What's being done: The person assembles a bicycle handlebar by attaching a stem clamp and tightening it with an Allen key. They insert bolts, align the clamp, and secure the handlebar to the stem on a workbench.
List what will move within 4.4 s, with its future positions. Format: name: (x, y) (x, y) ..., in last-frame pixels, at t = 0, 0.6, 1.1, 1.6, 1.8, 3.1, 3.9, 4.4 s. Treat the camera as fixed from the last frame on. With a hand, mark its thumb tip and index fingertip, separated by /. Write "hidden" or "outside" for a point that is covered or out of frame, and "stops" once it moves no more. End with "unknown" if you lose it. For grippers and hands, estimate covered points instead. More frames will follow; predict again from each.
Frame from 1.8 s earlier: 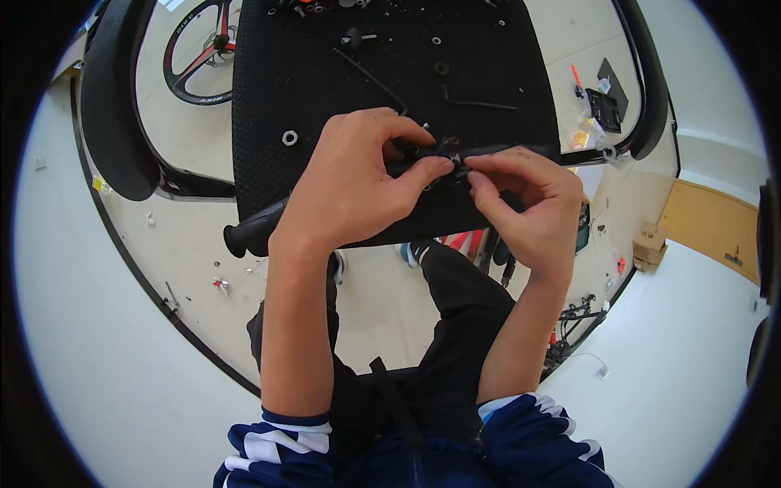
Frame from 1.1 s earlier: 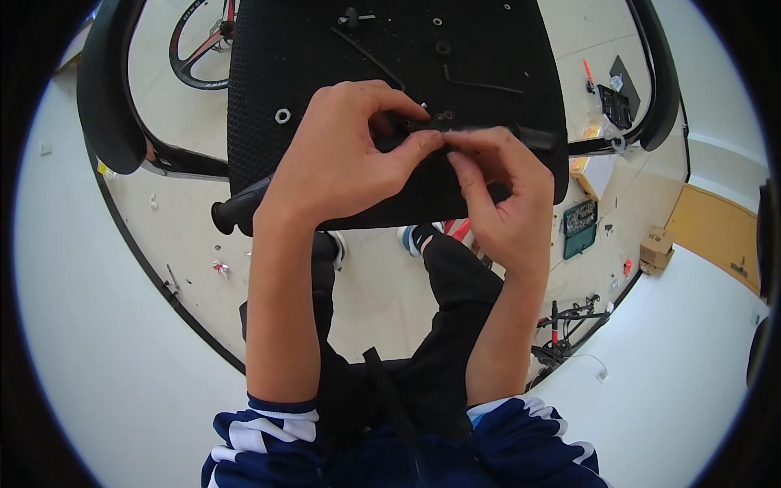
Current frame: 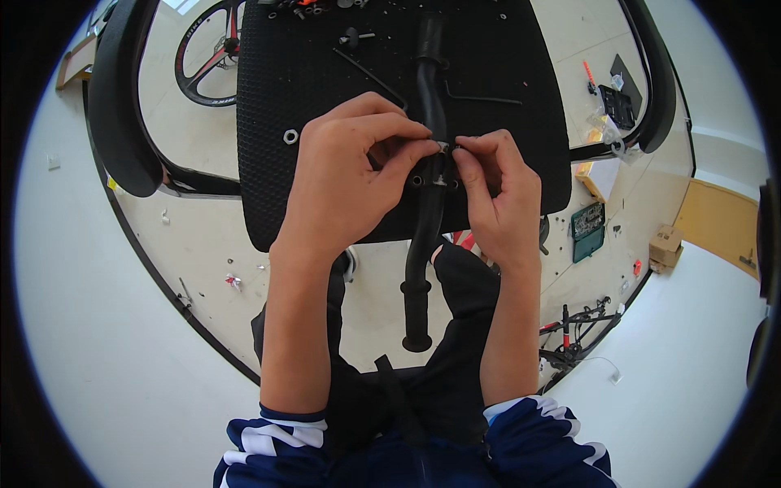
black handlebar with stem clamp: (436, 165) (422, 158) (417, 154) (413, 151) (412, 154) (412, 156) (346, 147) (372, 135)
small dark clamp bolt: (453, 145) (438, 140) (437, 135) (436, 132) (433, 135) (427, 135) (416, 130) (437, 125)
left hand: (417, 149)/(426, 131) (404, 140)/(410, 129) (398, 141)/(406, 124) (392, 138)/(397, 121) (386, 134)/(393, 122) (392, 138)/(399, 123) (355, 153)/(341, 110) (388, 138)/(365, 108)
right hand: (459, 155)/(461, 147) (447, 145)/(448, 134) (446, 143)/(441, 135) (439, 145)/(440, 123) (438, 147)/(436, 127) (425, 141)/(440, 142) (433, 138)/(434, 130) (449, 132)/(449, 127)

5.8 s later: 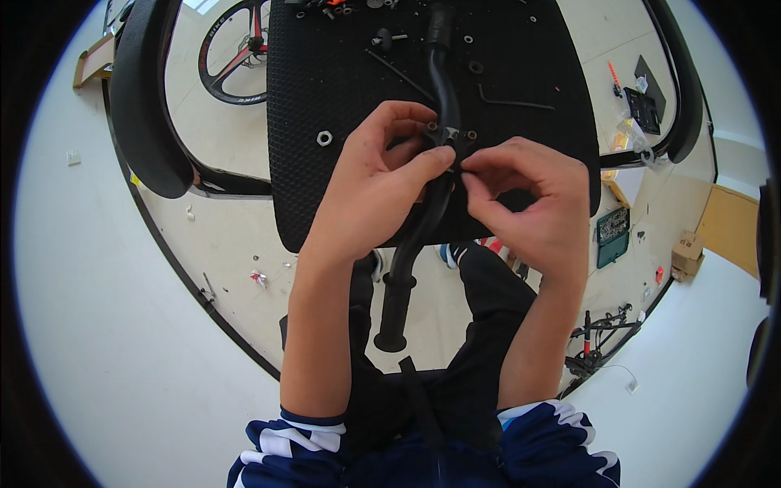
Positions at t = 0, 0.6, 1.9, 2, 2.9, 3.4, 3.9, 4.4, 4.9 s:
black handlebar with stem clamp: (448, 151) (412, 141) (435, 135) (441, 135) (451, 132) (456, 132) (454, 135) (455, 137) (466, 137)
small dark clamp bolt: (458, 171) hidden (476, 116) (485, 122) (445, 142) (449, 142) (447, 146) hidden hidden
left hand: (447, 153)/(433, 117) (405, 135)/(400, 111) (419, 121)/(417, 107) (423, 123)/(419, 110) (441, 122)/(436, 112) (447, 122)/(443, 110) (448, 125)/(441, 111) (432, 169)/(437, 118) (438, 168)/(438, 129)
right hand: (473, 181)/(472, 164) (469, 157)/(469, 138) (476, 114)/(476, 103) (490, 112)/(493, 98) (454, 151)/(455, 139) (457, 155)/(462, 148) (449, 156)/(462, 151) (458, 147)/(467, 138) (468, 155)/(481, 147)

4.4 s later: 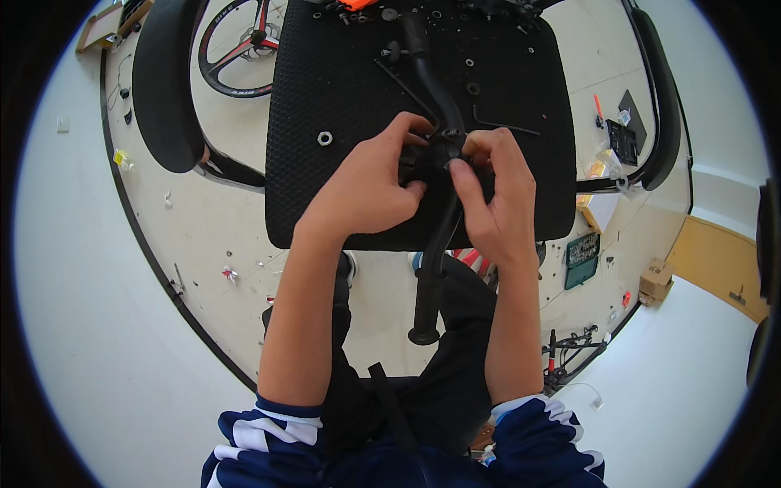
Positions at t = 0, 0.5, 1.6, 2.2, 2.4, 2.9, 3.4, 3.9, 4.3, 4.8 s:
black handlebar with stem clamp: (449, 151) (458, 153) (441, 169) (439, 168) (439, 168) (448, 139) (481, 161) (460, 134) (441, 133) (441, 133)
small dark clamp bolt: hidden hidden (450, 184) (448, 185) (446, 181) (462, 152) (507, 165) (483, 124) (458, 129) (459, 130)
left hand: (423, 179)/(433, 132) (428, 179)/(432, 142) (422, 186)/(421, 149) (421, 186)/(421, 147) (425, 188)/(421, 146) (447, 166)/(418, 124) (485, 191)/(477, 128) (477, 147)/(456, 110) (451, 127)/(445, 140) (367, 121)/(345, 96)
right hand: (452, 161)/(461, 153) (458, 170)/(472, 163) (455, 191)/(461, 182) (448, 190)/(455, 179) (447, 187)/(454, 183) (424, 218)/(435, 213) (479, 239)/(479, 230) (486, 215)/(497, 203) (471, 186)/(488, 199) (474, 186)/(488, 197)

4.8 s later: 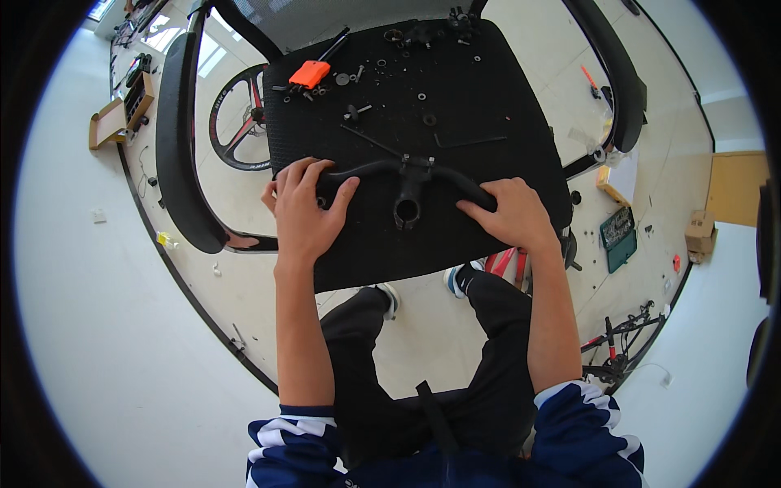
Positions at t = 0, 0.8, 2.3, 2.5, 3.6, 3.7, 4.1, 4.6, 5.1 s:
black handlebar with stem clamp: (416, 168) (415, 171) (436, 181) (436, 180) (440, 183) (442, 181) (442, 188) (442, 182) (442, 182)
black L-shaped Allen key: (469, 143) (469, 143) (499, 123) (499, 121) (477, 141) (478, 133) (477, 129) (487, 133) (482, 135)
small dark clamp bolt: (431, 160) hidden (459, 189) (461, 187) (466, 192) (468, 190) (467, 197) (466, 189) (469, 190)
left hand: (350, 178)/(327, 163) (395, 191)/(390, 157) (424, 212)/(434, 190) stops
right hand: (462, 205)/(481, 210) (425, 185)/(428, 160) (469, 149)/(469, 141) (466, 146)/(466, 139) (453, 158)/(449, 146) (457, 152)/(453, 141) (457, 154)/(454, 125) (466, 155)/(464, 139) (465, 148)/(461, 136)

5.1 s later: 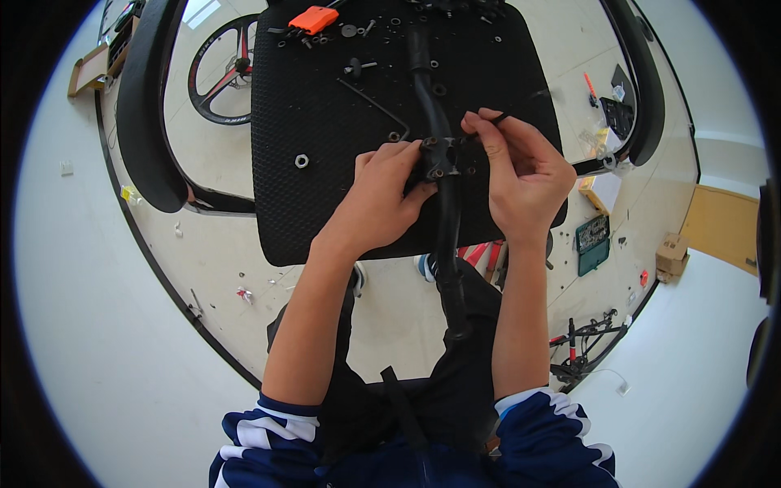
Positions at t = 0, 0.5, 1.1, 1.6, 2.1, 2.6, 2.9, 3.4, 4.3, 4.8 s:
black L-shaped Allen key: (505, 115) (504, 117) (514, 122) (519, 124) (511, 124) (511, 125) (516, 135) (525, 140) (522, 131) (516, 125)
right hand: (484, 125)/(481, 112) (478, 129)/(483, 119) (475, 128)/(478, 105) (482, 132)/(477, 114) (482, 130)/(484, 112) (482, 130)/(490, 119) (490, 135)/(494, 119) (498, 129)/(498, 109) (493, 127)/(495, 114) (489, 134)/(494, 126)

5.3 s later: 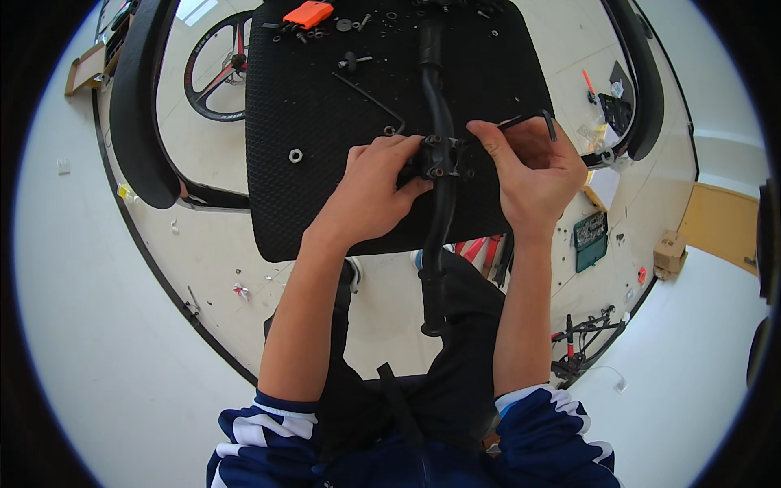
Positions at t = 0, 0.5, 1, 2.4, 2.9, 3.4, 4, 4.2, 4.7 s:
black L-shaped Allen key: (512, 122) (513, 129) (517, 128) (526, 156) (528, 159) (530, 164) stops
right hand: (486, 128)/(495, 113) (491, 130)/(490, 114) (490, 125)/(489, 112) (497, 157)/(501, 136) (498, 161)/(506, 143) (501, 164)/(503, 145) (517, 153)/(507, 123) (503, 159)/(501, 133) (495, 159)/(505, 131)

